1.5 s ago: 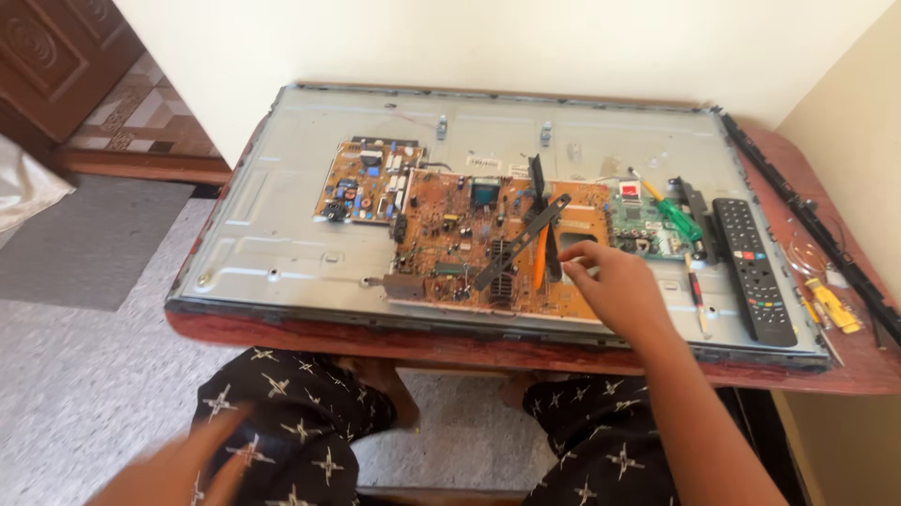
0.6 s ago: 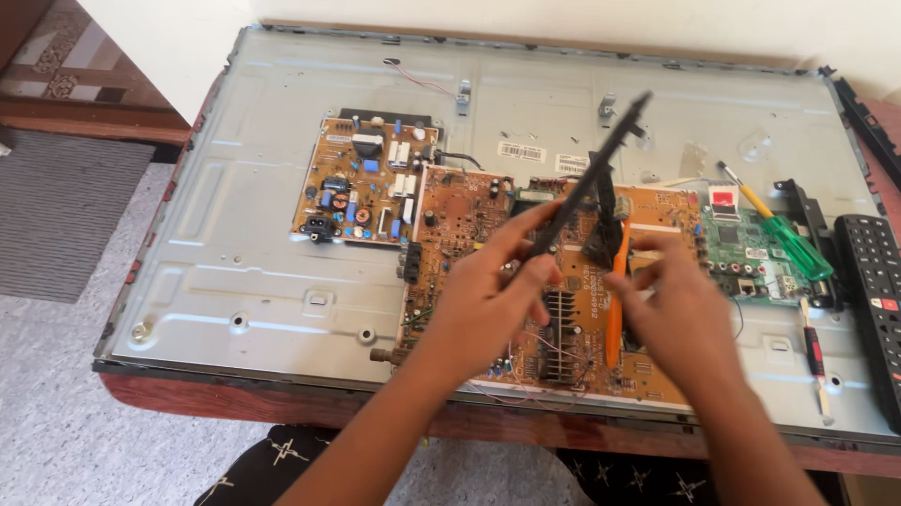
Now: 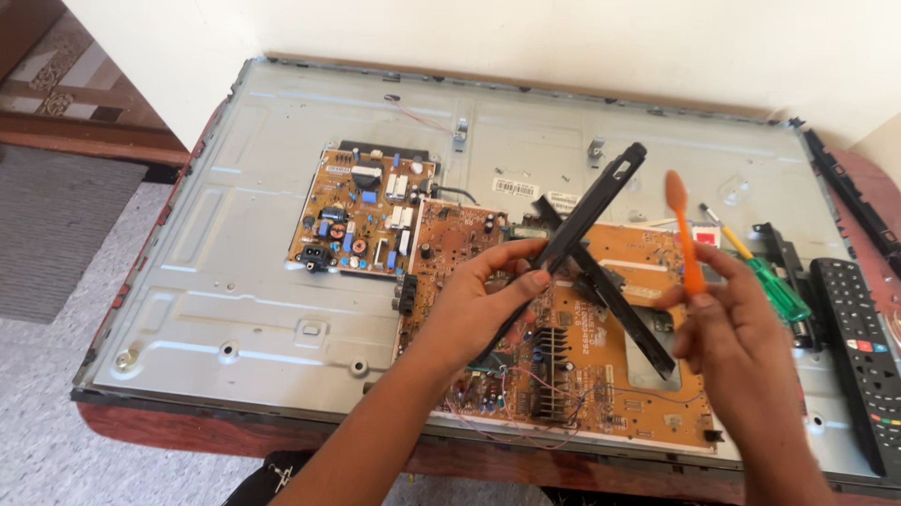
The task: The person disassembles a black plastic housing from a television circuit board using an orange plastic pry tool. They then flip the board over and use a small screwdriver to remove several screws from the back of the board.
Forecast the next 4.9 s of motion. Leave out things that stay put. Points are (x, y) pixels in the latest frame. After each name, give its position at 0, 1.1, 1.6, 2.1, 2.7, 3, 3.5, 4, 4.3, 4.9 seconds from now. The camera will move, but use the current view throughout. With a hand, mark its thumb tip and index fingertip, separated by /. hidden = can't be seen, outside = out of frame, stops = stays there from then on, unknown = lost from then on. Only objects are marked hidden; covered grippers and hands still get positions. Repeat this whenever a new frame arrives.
black plastic strip with holes: (562, 246) (538, 268) (535, 251) (536, 247) (549, 260) (545, 262) (554, 264) (524, 248) (560, 282) (535, 259)
orange toothbrush: (688, 260) (609, 306) (553, 312) (560, 306) (600, 300) (577, 307) (646, 296) (558, 328) (649, 278) (590, 301)
left hand: (544, 279)/(547, 247) (535, 301)/(535, 256) (516, 291)/(518, 244) (520, 290)/(523, 240) (517, 270)/(549, 260) (514, 275)/(546, 261) (516, 285)/(549, 267) (496, 269)/(523, 249) (537, 296)/(561, 270) (515, 275)/(540, 252)
right hand: (702, 300)/(691, 254) (627, 345)/(603, 313) (598, 357)/(571, 320) (600, 351)/(570, 298) (636, 354)/(601, 293) (627, 352)/(593, 296) (682, 344)/(656, 285) (611, 371)/(569, 319) (669, 325)/(652, 269) (624, 349)/(591, 302)

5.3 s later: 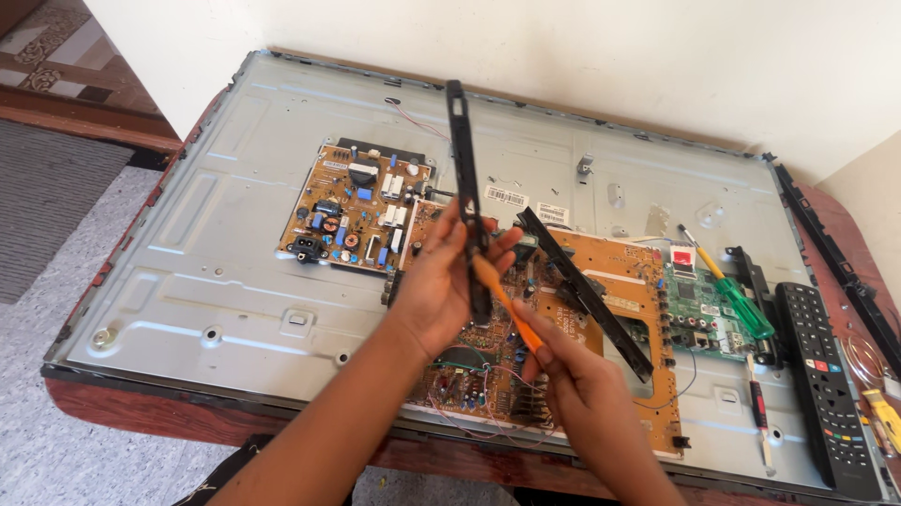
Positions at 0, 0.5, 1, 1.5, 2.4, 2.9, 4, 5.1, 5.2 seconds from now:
black plastic strip with holes: (469, 207) (463, 204) (457, 202) (428, 187) (534, 247) (516, 239) (532, 246) (469, 248) (468, 247)
orange toothbrush: (515, 316) (518, 305) (514, 303) (512, 320) (553, 303) (494, 355) (549, 308) (608, 309) (611, 309)
left hand: (459, 223)/(474, 195) (468, 228)/(476, 193) (462, 230)/(468, 196) (434, 221)/(438, 196) (492, 282)/(515, 254) (445, 223)/(508, 250) (509, 277)/(514, 257) (480, 261)/(487, 264) (478, 259)/(487, 262)
right hand: (544, 360)/(521, 302) (554, 360)/(527, 287) (547, 362)/(522, 289) (555, 370)/(513, 298) (590, 341)/(572, 306) (531, 388)/(503, 350) (582, 347)/(567, 293) (615, 336)/(626, 321) (617, 336)/(625, 319)

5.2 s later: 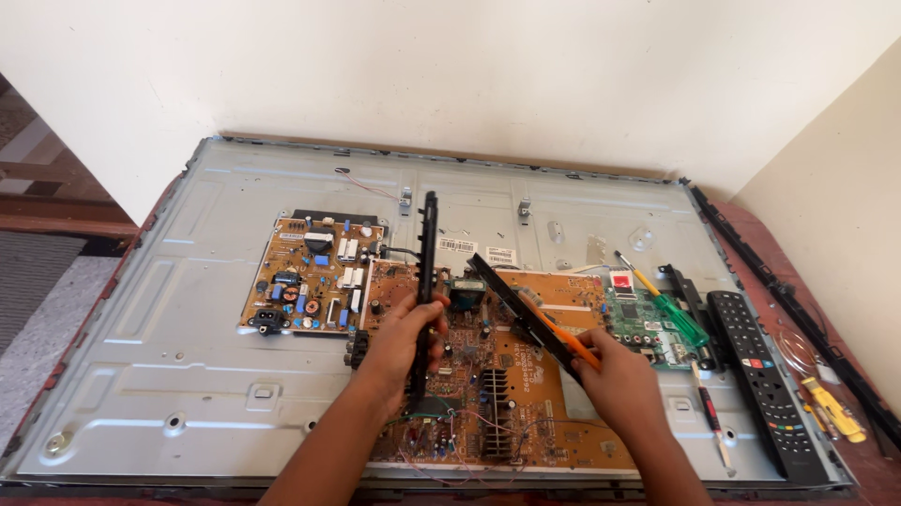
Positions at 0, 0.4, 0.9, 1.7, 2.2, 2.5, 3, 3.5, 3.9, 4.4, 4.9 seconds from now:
black plastic strip with holes: (424, 297) (400, 292) (444, 314) (414, 295) (410, 291) (409, 292) (395, 284) (394, 283) (391, 279) (384, 279) (424, 308)
black plastic trim strip: (534, 322) (534, 304) (536, 336) (536, 324) (523, 329) (530, 329) (517, 316) (513, 316) (512, 309) (501, 293) (502, 268)
orange toothbrush: (566, 337) (605, 314) (600, 309) (501, 368) (562, 354) (497, 359) (536, 345) (546, 342) (565, 334) (610, 308) (502, 336)
left hand: (435, 307)/(444, 308) (410, 283)/(433, 284) (468, 331)/(474, 330) (442, 324)/(448, 324) (444, 327)/(446, 311) (446, 328)/(449, 311) (428, 318)/(432, 301) (429, 320)/(426, 307) (424, 315)/(422, 305) (419, 310)/(416, 299) (457, 326)/(464, 293)
right hand: (575, 363)/(580, 346) (603, 340)/(607, 327) (601, 328)/(612, 297) (524, 382)/(529, 363) (580, 366)/(591, 360) (529, 372)/(539, 364) (570, 357)/(575, 349) (573, 358)/(582, 353) (596, 349)/(600, 341) (627, 328)/(632, 323) (541, 373)/(514, 326)

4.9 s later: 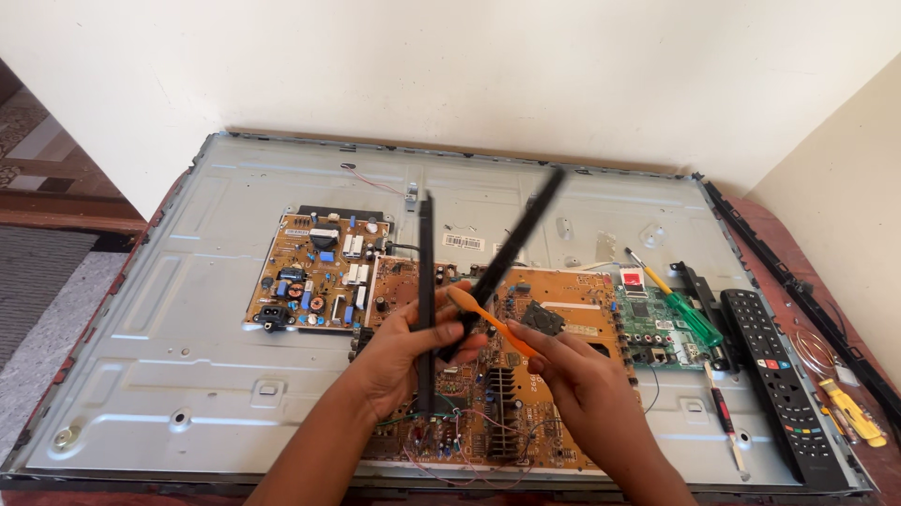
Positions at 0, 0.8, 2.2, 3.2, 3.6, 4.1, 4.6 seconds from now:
black plastic strip with holes: (425, 302) (494, 305) (433, 300) (479, 316) (416, 293) (470, 326) (340, 281)
black plastic trim strip: (504, 261) (514, 264) (473, 275) (522, 302) (461, 270) (517, 314) (356, 274)
orange toothbrush: (504, 330) (547, 279) (554, 288) (638, 263) (514, 306) (591, 272) (564, 285)
left hand: (458, 320)/(466, 287) (499, 377)/(503, 309) (443, 300)/(464, 322) (483, 345)/(498, 340) (436, 307)/(453, 274) (484, 337)/(501, 327) (355, 288)/(358, 267)
right hand: (544, 368)/(517, 320) (547, 332)/(551, 272) (571, 328)/(565, 281) (644, 313)/(650, 267) (541, 345)/(530, 300) (599, 319)/(597, 274) (581, 328)/(572, 277)

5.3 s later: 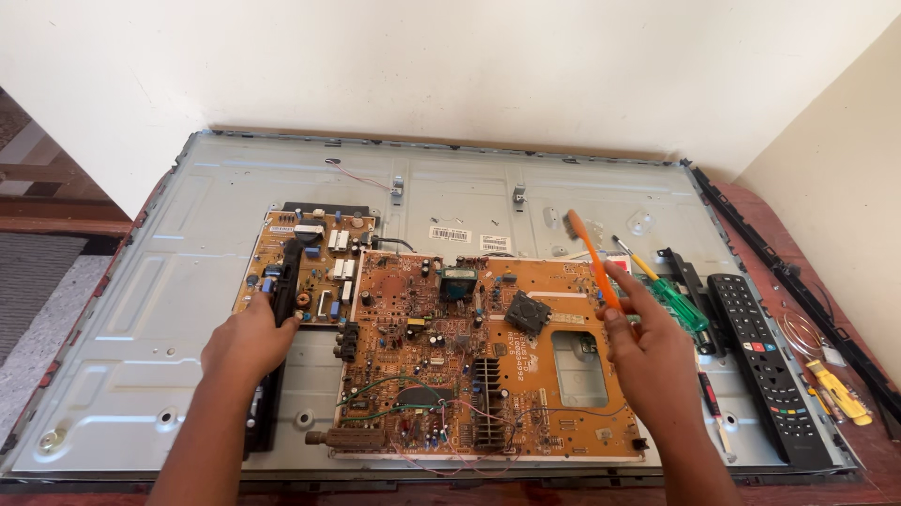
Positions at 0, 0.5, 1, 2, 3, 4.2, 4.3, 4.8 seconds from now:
black plastic strip with holes: (269, 342) (274, 304) (252, 347) stops
black plastic trim strip: (282, 316) (288, 300) (276, 340) stops
orange toothbrush: (600, 271) (540, 287) (513, 291) (473, 344) (486, 328) (455, 329) (455, 331) (465, 323)
small black square socket module: (528, 312) (528, 308) (521, 317) (426, 298) (431, 303) (396, 283) (395, 282) (419, 289)
left hand: (295, 321)/(262, 311) (298, 314)/(259, 297) (485, 356)/(488, 325) (388, 274)/(434, 263) (402, 279)/(442, 266) (362, 267)/(391, 255) (360, 266)/(391, 255) (386, 272)/(414, 260)
right hand: (608, 316)/(611, 266) (526, 324)/(552, 292) (513, 334)/(529, 294) (510, 358)/(489, 315) (522, 346)/(496, 333) (483, 366)/(458, 312) (479, 367)/(458, 318) (490, 360)/(472, 308)

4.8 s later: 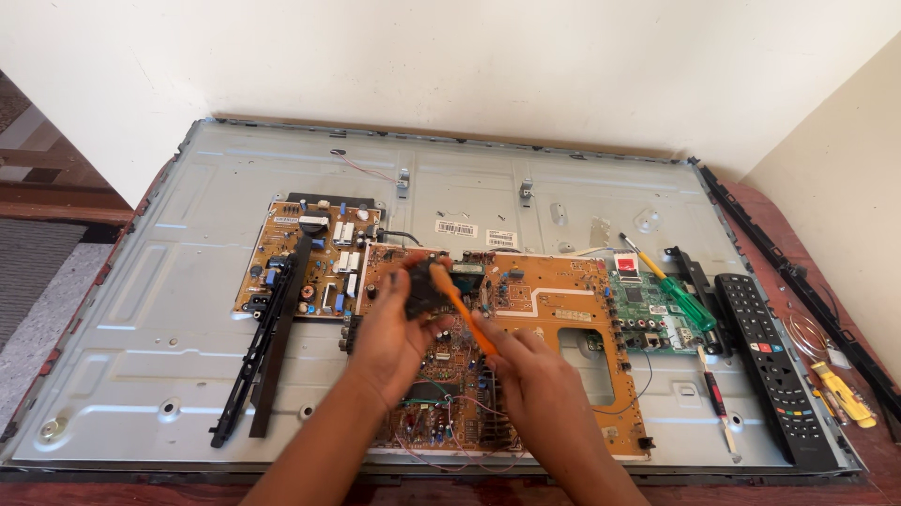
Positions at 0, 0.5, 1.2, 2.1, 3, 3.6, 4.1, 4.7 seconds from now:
orange toothbrush: (472, 322) (479, 304) (484, 311) (475, 317) (475, 327) (479, 330) (632, 298) (649, 305)
small black square socket module: (427, 287) (417, 283) (409, 292) (404, 300) (414, 312) (397, 318) (316, 350) (326, 355)
left hand: (393, 269)/(421, 258) (377, 267)/(413, 243) (385, 264)/(413, 266) (369, 263)/(421, 248) (396, 265)/(449, 262) (388, 264)/(436, 293) (338, 375)/(326, 346) (326, 376)/(334, 334)
right hand: (497, 360)/(479, 307) (507, 347)/(486, 298) (513, 348)/(496, 335) (506, 354)/(485, 318) (509, 358)/(486, 313) (519, 363)/(483, 329) (635, 327)/(644, 294) (636, 327)/(634, 324)

